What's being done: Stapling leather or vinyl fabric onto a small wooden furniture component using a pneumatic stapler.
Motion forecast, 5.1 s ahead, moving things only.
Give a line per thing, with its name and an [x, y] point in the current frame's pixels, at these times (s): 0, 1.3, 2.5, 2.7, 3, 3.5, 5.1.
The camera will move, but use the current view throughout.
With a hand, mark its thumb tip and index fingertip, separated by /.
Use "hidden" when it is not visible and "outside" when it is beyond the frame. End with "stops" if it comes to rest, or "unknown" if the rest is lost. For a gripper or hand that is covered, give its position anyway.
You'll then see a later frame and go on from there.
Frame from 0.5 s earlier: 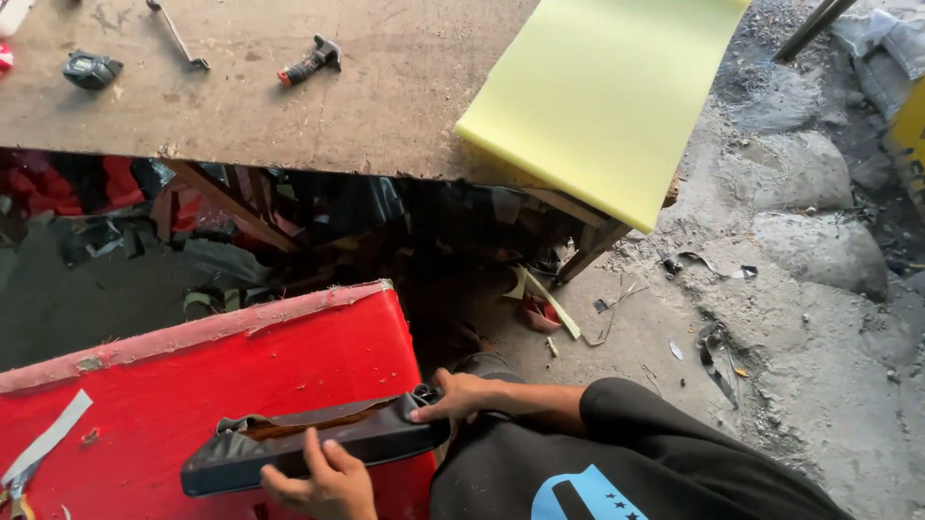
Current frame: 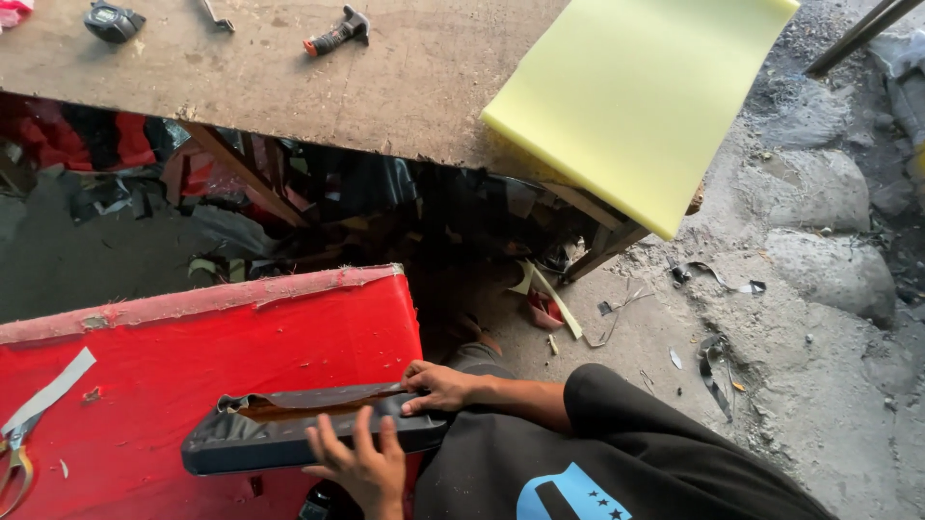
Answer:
black vinyl-covered wooden panel: [311, 429] [312, 419] [330, 416] [335, 418] [330, 416] [331, 421] [350, 404]
black pneumatic stapler: [327, 504] [327, 504] [327, 504] outside outside [389, 497] outside
left hand: [385, 421]/[366, 415] [442, 413]/[435, 406] [380, 513]/outside outside outside outside [381, 508]/outside
right hand: [405, 411]/[409, 401] [404, 394]/[419, 403] [411, 415]/[413, 401] [410, 417]/[413, 401] [408, 420]/[419, 409] [407, 423]/[420, 409] [524, 375]/[529, 339]

